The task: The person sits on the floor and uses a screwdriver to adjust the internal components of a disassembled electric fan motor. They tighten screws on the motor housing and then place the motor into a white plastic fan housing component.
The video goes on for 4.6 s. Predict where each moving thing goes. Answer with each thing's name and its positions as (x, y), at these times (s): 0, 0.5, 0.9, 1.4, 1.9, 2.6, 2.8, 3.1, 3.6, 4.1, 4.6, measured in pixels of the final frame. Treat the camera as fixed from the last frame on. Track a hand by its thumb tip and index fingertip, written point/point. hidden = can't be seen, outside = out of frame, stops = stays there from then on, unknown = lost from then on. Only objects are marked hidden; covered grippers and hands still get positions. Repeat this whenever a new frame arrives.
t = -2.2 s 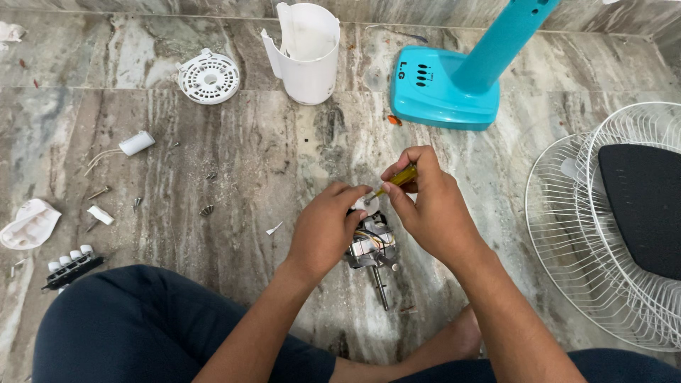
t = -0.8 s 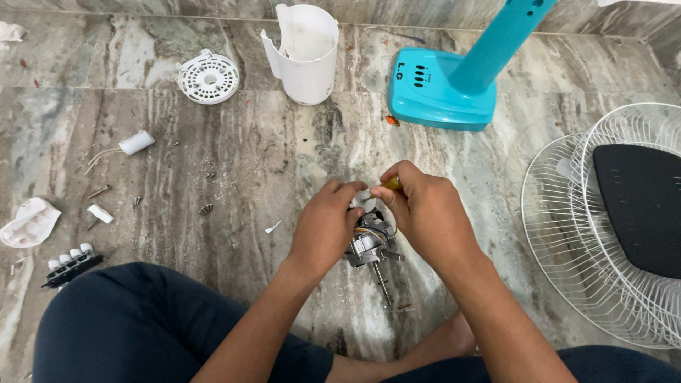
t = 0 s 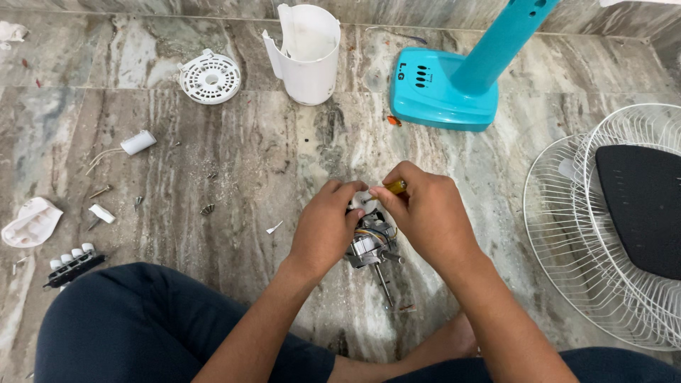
yellow screwdriver: (393, 188) (388, 192) (390, 190) (384, 195) (387, 196) (385, 195) (370, 202) (377, 197) (375, 199) stops
left hand: (363, 212)/(364, 187) (361, 213)/(364, 187) (361, 213)/(363, 187) (362, 213)/(365, 189) (361, 211)/(363, 188) (359, 212)/(363, 189) (359, 214)/(362, 188) (358, 214)/(361, 188) (357, 214)/(360, 187) (353, 217)/(354, 188) (349, 218)/(346, 189)
right hand: (372, 192)/(391, 190) (377, 201)/(381, 191) (368, 200)/(391, 191) (395, 192)/(392, 182) (390, 203)/(389, 196) (386, 199)/(391, 193) (388, 207)/(380, 203) (381, 204)/(376, 193) (382, 202)/(377, 197) (374, 204)/(375, 200) (366, 204)/(374, 197)

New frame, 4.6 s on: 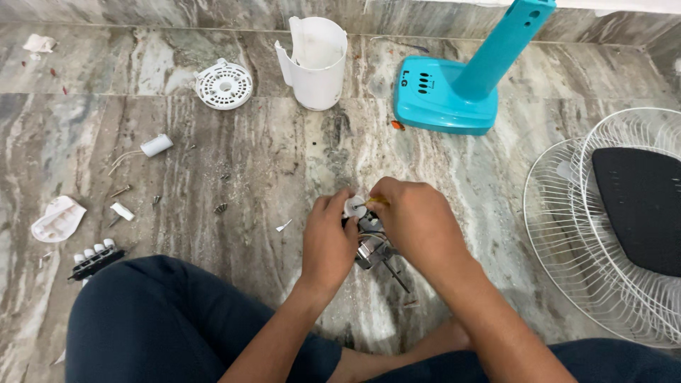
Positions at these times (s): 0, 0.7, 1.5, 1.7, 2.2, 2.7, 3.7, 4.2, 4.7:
yellow screwdriver: (375, 200) (444, 213) (436, 214) (431, 214) (435, 204) (449, 187) (465, 225) hidden hidden
left hand: (354, 220)/(351, 192) (350, 239)/(350, 211) (352, 235)/(348, 204) (350, 233)/(345, 205) (350, 230)/(344, 204) (337, 217)/(332, 194) (332, 224)/(330, 203) (335, 219)/(333, 199) (324, 207)/(321, 188)
right hand: (370, 205)/(377, 199) (444, 219)/(445, 204) (449, 218)/(441, 204) (443, 214)/(435, 209) (441, 207)/(435, 199) (461, 203)/(468, 206) (462, 239)/(472, 234) (440, 201)/(443, 199) (421, 201)/(421, 197)

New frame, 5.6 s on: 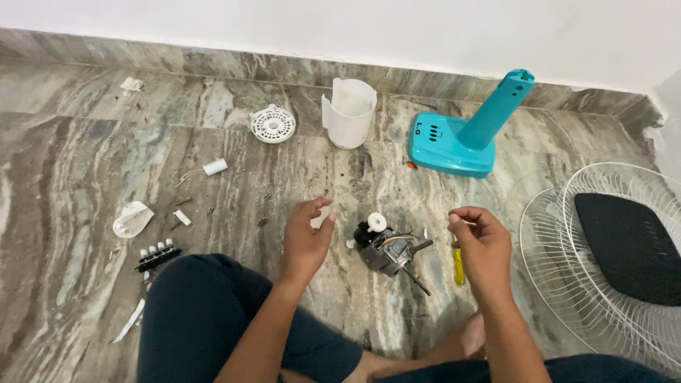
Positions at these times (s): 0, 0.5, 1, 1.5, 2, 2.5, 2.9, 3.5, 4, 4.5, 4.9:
metal fan motor: (387, 250) (387, 250) (387, 250) (387, 250) (387, 250) (387, 250) (392, 263) (395, 254) (423, 227) (430, 230) (419, 241)
white plastic motor housing: (350, 113) (350, 113) (350, 144) (342, 157) (322, 207) (323, 216) stops
black gearbox cover with white knob: (353, 243) (353, 243) (353, 243) (353, 243) (353, 243) (353, 243) (353, 243) (353, 243) (353, 243) (353, 243) (374, 236)
left hand: (332, 218)/(330, 200) (341, 197)/(339, 180) (340, 169)/(322, 124) (346, 191)/(333, 184) (328, 241)/(321, 234) (325, 238)/(309, 214) (375, 266)/(369, 229) (377, 280)/(382, 243) (332, 227)/(301, 194) (365, 247)/(363, 223) (368, 261)/(369, 228)
right hand: (453, 219)/(453, 216) (436, 197)/(438, 190) (365, 189)/(382, 134) (361, 211)/(366, 165) (346, 245)/(343, 212) (365, 245)/(367, 205) (425, 249)/(459, 217) (384, 278)/(398, 247) (435, 234)/(431, 227) (440, 233)/(437, 234) (437, 238)/(420, 246)

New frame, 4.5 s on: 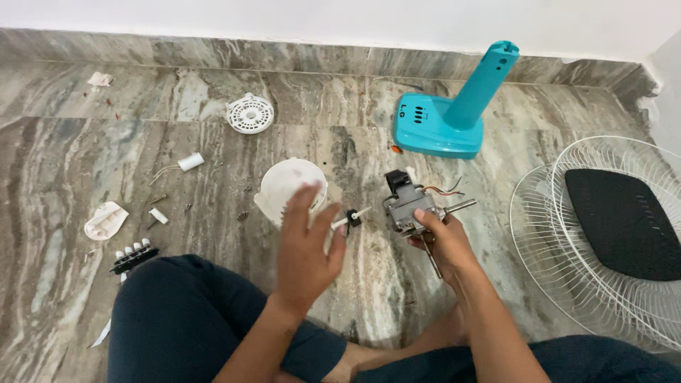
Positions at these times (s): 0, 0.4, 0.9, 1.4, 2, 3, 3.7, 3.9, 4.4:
metal fan motor: (412, 209) (401, 220) (398, 227) (384, 235) (392, 238) (386, 243) (378, 254) stops
black gearbox cover with white knob: (352, 218) (354, 218) (358, 217) (354, 226) (358, 220) (354, 225) (350, 228) (351, 236) (355, 231)
left hand: (340, 230)/(336, 205) (349, 244)/(349, 210) (347, 228)/(351, 207) (348, 233)/(352, 219) (356, 226)/(358, 215) (355, 223)/(354, 218) (369, 224)/(361, 205) (372, 235)/(361, 234) (372, 224)/(360, 231)
right hand: (421, 211)/(418, 212) (418, 217)/(403, 225) (410, 223)/(398, 234) (391, 239)/(392, 238) (414, 230)/(391, 237) (410, 228)/(380, 249) (400, 237)/(377, 263) (396, 240)/(374, 274) (402, 231)/(385, 271)

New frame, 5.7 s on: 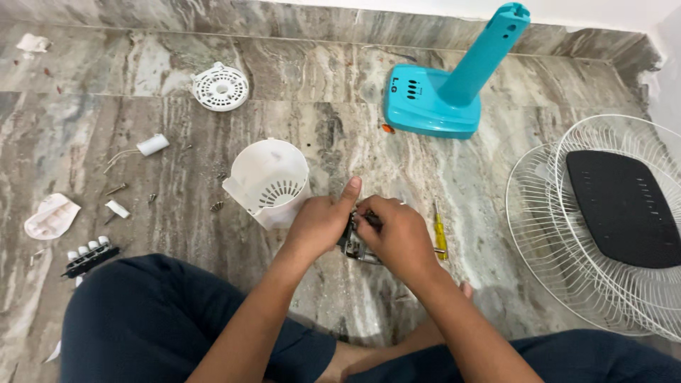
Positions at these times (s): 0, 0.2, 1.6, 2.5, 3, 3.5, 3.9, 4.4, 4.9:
yellow screwdriver: (439, 233) (439, 233) (439, 233) (439, 233) (439, 233) (439, 233) (437, 230) (436, 228) (464, 182)
metal fan motor: (364, 240) (363, 237) (380, 227) (382, 220) (388, 210) (390, 209) (389, 214) stops
black gearbox cover with white knob: (344, 227) (344, 228) (356, 219) (362, 214) stops
left hand: (356, 180)/(341, 225) (348, 179)/(347, 228) (358, 245)/(352, 204) (370, 242)/(358, 202) (360, 235)/(355, 201) (359, 234)/(353, 201) (369, 238)/(354, 201) stops
right hand: (357, 222)/(360, 211) (365, 215)/(371, 208) (378, 198)/(380, 192) (379, 221)/(379, 209) (365, 239)/(362, 225) (363, 246)/(358, 229) (427, 216)/(427, 202) (433, 243)/(445, 232) (490, 176)/(523, 163)

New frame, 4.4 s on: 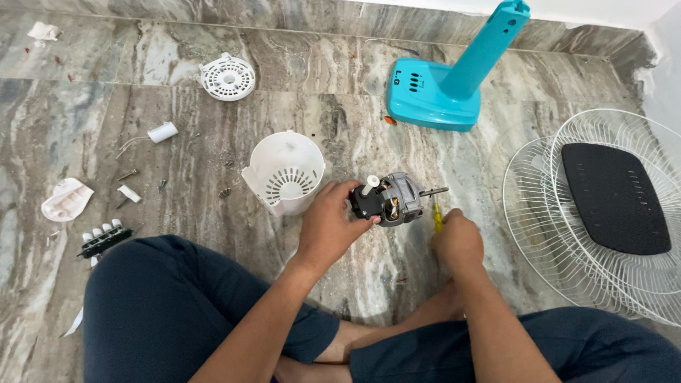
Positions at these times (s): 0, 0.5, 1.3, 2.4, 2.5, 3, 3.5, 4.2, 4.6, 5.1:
yellow screwdriver: (437, 217) (468, 165) (387, 189) stops
metal fan motor: (395, 199) (396, 199) (394, 210) stops
right hand: (435, 231)/(446, 221) (493, 159)/(524, 146) (390, 188)/(399, 167) (388, 192)/(399, 172) (393, 194)/(399, 172) (398, 191)/(394, 170) (398, 190)/(394, 168) (391, 189)/(393, 168) (390, 192)/(389, 170) (386, 192)/(397, 172)

